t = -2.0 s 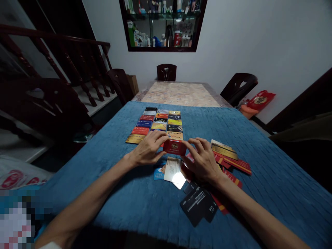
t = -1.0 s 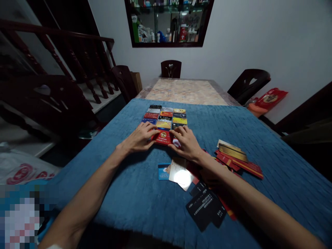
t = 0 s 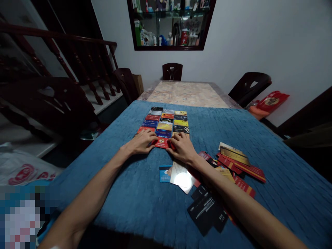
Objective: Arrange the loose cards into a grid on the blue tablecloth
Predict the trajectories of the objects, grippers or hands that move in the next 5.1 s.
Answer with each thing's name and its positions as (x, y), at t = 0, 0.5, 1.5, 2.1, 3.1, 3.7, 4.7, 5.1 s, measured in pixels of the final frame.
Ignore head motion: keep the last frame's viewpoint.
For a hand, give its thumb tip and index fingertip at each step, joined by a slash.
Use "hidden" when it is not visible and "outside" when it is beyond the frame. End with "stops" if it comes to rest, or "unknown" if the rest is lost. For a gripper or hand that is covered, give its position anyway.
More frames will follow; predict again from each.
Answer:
black card with white back: (179, 173) (179, 173) (179, 173) (179, 173) (177, 173) (174, 168) (173, 162) (174, 154)
left hand: (155, 146)/(158, 142) (155, 145)/(158, 142) (156, 143)/(158, 142) (161, 149)/(163, 146) (171, 181)/(177, 175) (175, 178)/(168, 169) (169, 166)/(169, 163) (161, 157)/(166, 159)
right hand: (166, 148)/(167, 143) (166, 148)/(167, 143) (166, 148)/(167, 143) (171, 141)/(168, 138) (180, 167)/(173, 164) (180, 173)/(174, 165) (181, 163)/(176, 162) (184, 156)/(178, 154)

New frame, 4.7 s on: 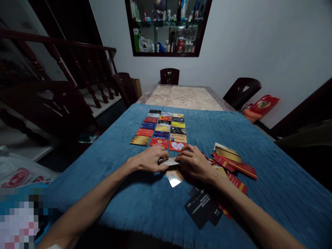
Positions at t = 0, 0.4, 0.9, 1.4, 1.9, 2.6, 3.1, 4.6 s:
black card with white back: (171, 162) (172, 154) (172, 154) (172, 155) (172, 153) (173, 151) (176, 151) (180, 130)
left hand: (167, 166)/(167, 163) (160, 157)/(164, 159) (161, 156)/(166, 156) (163, 156)/(164, 160) (163, 152)/(166, 153) (163, 150)/(168, 148) (164, 150)/(169, 146) (172, 134)/(177, 127)
right hand: (179, 163)/(174, 162) (182, 156)/(176, 154) (182, 155)/(177, 151) (182, 156)/(176, 153) (182, 156)/(177, 149) (184, 153)/(179, 146) (185, 154)/(180, 145) (188, 135)/(185, 128)

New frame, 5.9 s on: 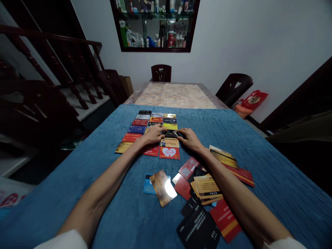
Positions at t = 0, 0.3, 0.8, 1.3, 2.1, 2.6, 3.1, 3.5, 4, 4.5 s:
glossy golden-brown card: (163, 188) (163, 188) (163, 188) (163, 188) (163, 188) (163, 188) (163, 188) (163, 188) (160, 186) (156, 181)
left hand: (163, 135)/(167, 132) (163, 135)/(167, 132) (162, 134)/(167, 133) (162, 135)/(167, 134) (164, 132)/(168, 133) (161, 145)/(165, 147) (159, 169)/(169, 161) (151, 184)/(167, 175) (151, 187)/(162, 174) (148, 184)/(150, 175)
right hand: (178, 137)/(175, 133) (178, 136)/(175, 134) (178, 137)/(174, 135) (177, 137)/(174, 135) (177, 131)/(174, 133) (176, 133)/(173, 136) (174, 159)/(173, 157) (161, 196)/(168, 178) (159, 204)/(163, 182) (160, 201)/(163, 179)

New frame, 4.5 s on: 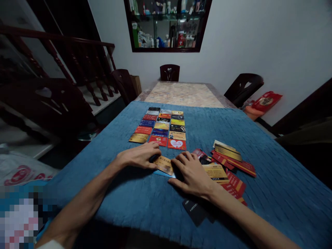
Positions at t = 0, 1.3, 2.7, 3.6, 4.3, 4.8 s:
glossy golden-brown card: (165, 165) (164, 161) (136, 139) stops
left hand: (158, 167)/(160, 160) (156, 165)/(162, 155) (132, 141)/(136, 138) stops
right hand: (168, 181)/(171, 165) (172, 169)/(171, 158) (143, 144)/(145, 139) stops

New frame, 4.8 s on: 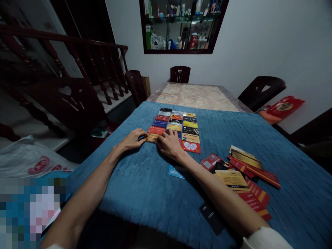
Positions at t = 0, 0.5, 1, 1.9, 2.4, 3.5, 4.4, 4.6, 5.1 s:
light blue card: (177, 172) (177, 172) (177, 172) (177, 172) (181, 172) (183, 157) (183, 152) (183, 150) (185, 152)
left hand: (146, 139)/(148, 138) (146, 138)/(147, 137) (154, 141)/(156, 143) (178, 177)/(179, 166) (175, 177)/(179, 167) (174, 158)/(175, 158) (179, 157)/(180, 157) (178, 154)/(180, 154) (174, 152)/(176, 153)
right hand: (158, 141)/(159, 141) (159, 135)/(159, 134) (183, 152)/(180, 151) (187, 179)/(185, 168) (187, 178)/(185, 169) (193, 159)/(187, 157) (192, 157)/(192, 160) (191, 158)/(190, 159) (192, 159)/(189, 150)

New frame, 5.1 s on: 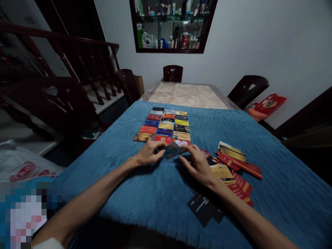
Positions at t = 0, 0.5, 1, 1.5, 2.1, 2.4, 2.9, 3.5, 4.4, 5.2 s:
light blue card: (174, 150) (174, 154) (171, 155) (177, 150) (193, 137) (197, 130) (198, 119) (194, 113) stops
left hand: (164, 151)/(166, 152) (166, 152)/(171, 151) (165, 155)/(172, 150) (171, 150)/(177, 146) (188, 144)/(194, 132) (193, 135)/(196, 125) (193, 122)/(196, 116) (191, 116)/(191, 112) (191, 115)/(191, 113) (192, 114)/(194, 113)
right hand: (181, 156)/(179, 148) (181, 158)/(176, 146) (178, 160)/(172, 149) (186, 154)/(180, 144) (199, 145)/(196, 133) (201, 136)/(199, 126) (203, 125)/(201, 118) (198, 117)/(196, 113) (198, 117)/(195, 113) (210, 117)/(207, 114)

